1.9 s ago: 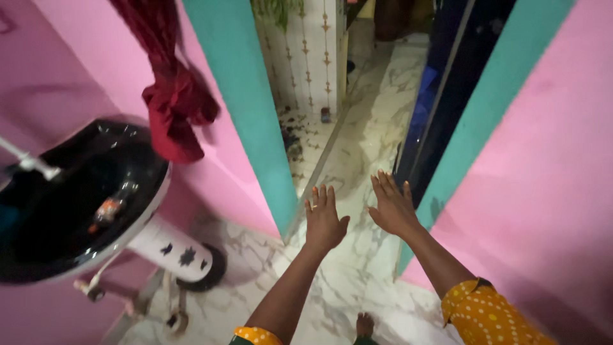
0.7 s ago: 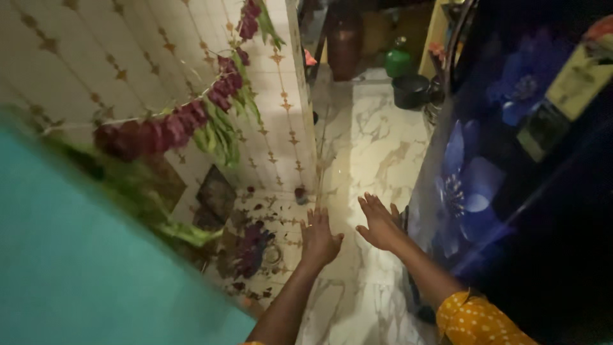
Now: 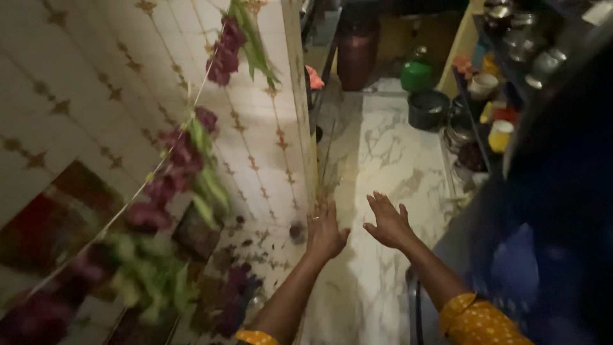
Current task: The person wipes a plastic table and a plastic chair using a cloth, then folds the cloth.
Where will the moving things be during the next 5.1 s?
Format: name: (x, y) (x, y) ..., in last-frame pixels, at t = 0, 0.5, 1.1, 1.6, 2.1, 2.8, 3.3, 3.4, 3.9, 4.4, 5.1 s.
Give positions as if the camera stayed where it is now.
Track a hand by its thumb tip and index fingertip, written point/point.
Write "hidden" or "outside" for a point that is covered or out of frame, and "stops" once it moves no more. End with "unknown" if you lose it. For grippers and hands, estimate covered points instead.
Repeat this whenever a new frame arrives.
pink cloth with yellow stripes: (314, 79) (314, 79) (314, 79) (314, 79) (314, 79) (314, 79) (314, 79) (287, 64) (288, 52) (295, 52) (286, 30)
left hand: (349, 231)/(330, 200) (353, 181)/(339, 157) (344, 152)/(332, 132) (334, 124)/(319, 109) (315, 106)/(295, 97) (295, 110)/(276, 107) (296, 111)/(277, 111) (294, 112)/(273, 112) (280, 111)/(272, 120) (290, 113)/(287, 116) (245, 105)/(239, 110)
right hand: (366, 227)/(371, 197) (363, 179)/(366, 154) (351, 147)/(353, 126) (342, 119)/(340, 102) (317, 111)/(307, 97) (298, 108)/(285, 102) (296, 105)/(283, 98) (294, 105)/(284, 101) (290, 105)/(280, 106) (301, 85)/(286, 85) (275, 80)/(260, 80)

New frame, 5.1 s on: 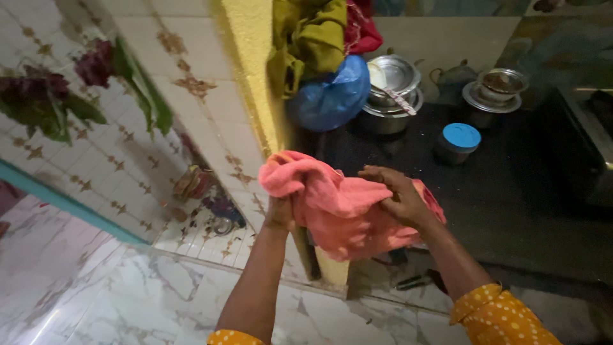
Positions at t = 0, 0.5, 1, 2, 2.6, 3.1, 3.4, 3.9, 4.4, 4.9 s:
pink cloth with yellow stripes: (347, 209) (315, 226) (265, 168) (231, 146) (174, 144) (104, 127) (75, 134) (7, 138) outside outside
left hand: (302, 170)/(307, 163) (288, 167)/(292, 163) (236, 150)/(233, 139) (179, 165)/(174, 166) (145, 167)/(167, 169) (72, 142)/(66, 146) (23, 133)/(14, 141) outside outside outside
right hand: (376, 198)/(366, 174) (335, 219)/(317, 204) (306, 165)/(305, 162) (207, 125)/(209, 134) (135, 95)/(133, 112) (106, 90)/(104, 98) (70, 85)/(70, 91) (8, 94)/(11, 101) outside outside

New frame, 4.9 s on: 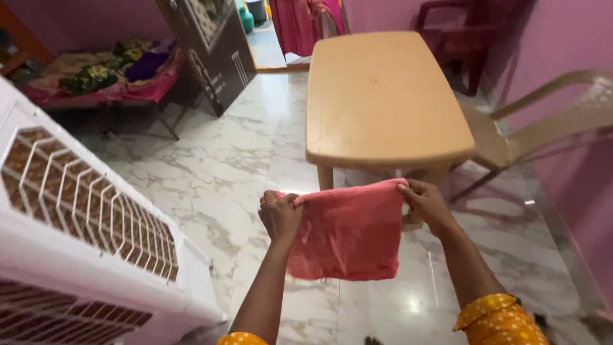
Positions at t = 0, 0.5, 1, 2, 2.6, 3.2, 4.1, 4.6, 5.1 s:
pink cloth with yellow stripes: (347, 232) (334, 129) (358, 100) (369, 100) (376, 103) (366, 127) (382, 110) (396, 64) (399, 67)
left hand: (299, 195)/(295, 195) (304, 128)/(300, 129) (333, 105)/(333, 104) (311, 64)/(314, 64) (308, 59)/(312, 59) (324, 58)/(328, 56) (353, 42)/(356, 33) (352, 39)/(356, 30) (353, 37)/(356, 28)
right hand: (400, 186)/(393, 188) (381, 94)/(378, 103) (404, 56)/(400, 58) (368, 84)/(384, 79) (361, 99)/(379, 98) (360, 109)/(382, 119) (392, 97)/(407, 107) (392, 54)/(408, 57) (394, 60)/(405, 58)

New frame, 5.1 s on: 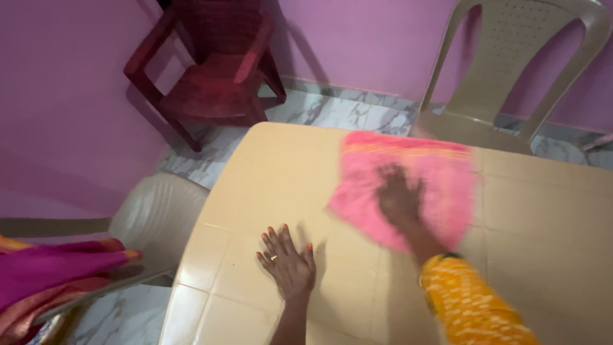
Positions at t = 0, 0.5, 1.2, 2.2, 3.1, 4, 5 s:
pink cloth with yellow stripes: (407, 190) (509, 208) (322, 156) (439, 169) (387, 280) (504, 287) (501, 209)
left hand: (310, 244)/(283, 227) (313, 241)/(286, 224) (310, 247)/(289, 226) (309, 239)/(280, 223) (302, 245)/(278, 226) (467, 268)/(442, 233) (450, 269)/(429, 234)
right hand: (379, 189)/(381, 169) (492, 194)/(519, 179) (291, 153)/(295, 136) (406, 151)/(419, 136) (364, 285)/(363, 256) (466, 291)/(463, 257) (474, 211)/(468, 190)

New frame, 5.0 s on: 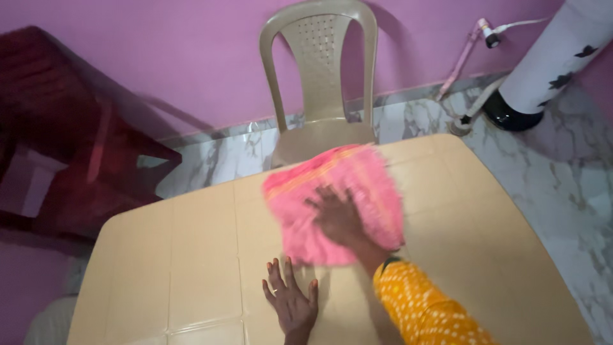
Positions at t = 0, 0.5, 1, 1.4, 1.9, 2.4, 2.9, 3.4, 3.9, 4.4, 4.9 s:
pink cloth with yellow stripes: (335, 204) (457, 177) (525, 281) (441, 341) outside (424, 303) (344, 343) (542, 295) outside outside outside
left hand: (316, 280)/(285, 258) (311, 277)/(286, 257) (326, 278)/(300, 253) (346, 334)/(330, 302) outside outside outside outside outside outside outside
right hand: (315, 218)/(306, 199) (444, 165)/(452, 145) (497, 269)/(508, 244) (406, 337)/(409, 307) outside/(314, 331) (443, 286)/(459, 261) outside/(330, 343) (511, 293)/(529, 266) outside outside outside

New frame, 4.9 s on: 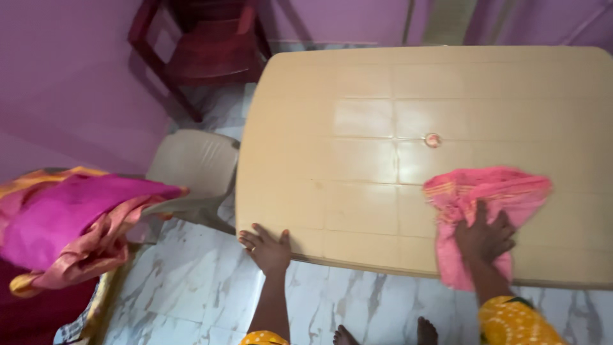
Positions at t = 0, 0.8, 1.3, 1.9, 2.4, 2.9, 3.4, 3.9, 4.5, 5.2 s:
pink cloth with yellow stripes: (481, 216) (358, 181) (460, 180) (252, 215) (407, 130) (434, 111) (253, 137) (262, 117) (461, 83) (332, 186)
left hand: (286, 231)/(251, 226) (255, 236)/(229, 230) (270, 248)/(224, 235) (276, 244)/(235, 232) (284, 212)/(250, 186) (298, 208)/(264, 173) (302, 213)/(271, 180) (297, 210)/(266, 176) (300, 208)/(267, 173) (302, 209)/(275, 192)
right hand: (460, 220)/(481, 201) (376, 182)/(375, 162) (440, 181)/(463, 168) (260, 224)/(240, 211) (402, 143)/(413, 121) (411, 118)/(434, 103) (269, 162)/(250, 141) (269, 132)/(247, 113) (435, 96)/(449, 76) (335, 215)/(325, 196)

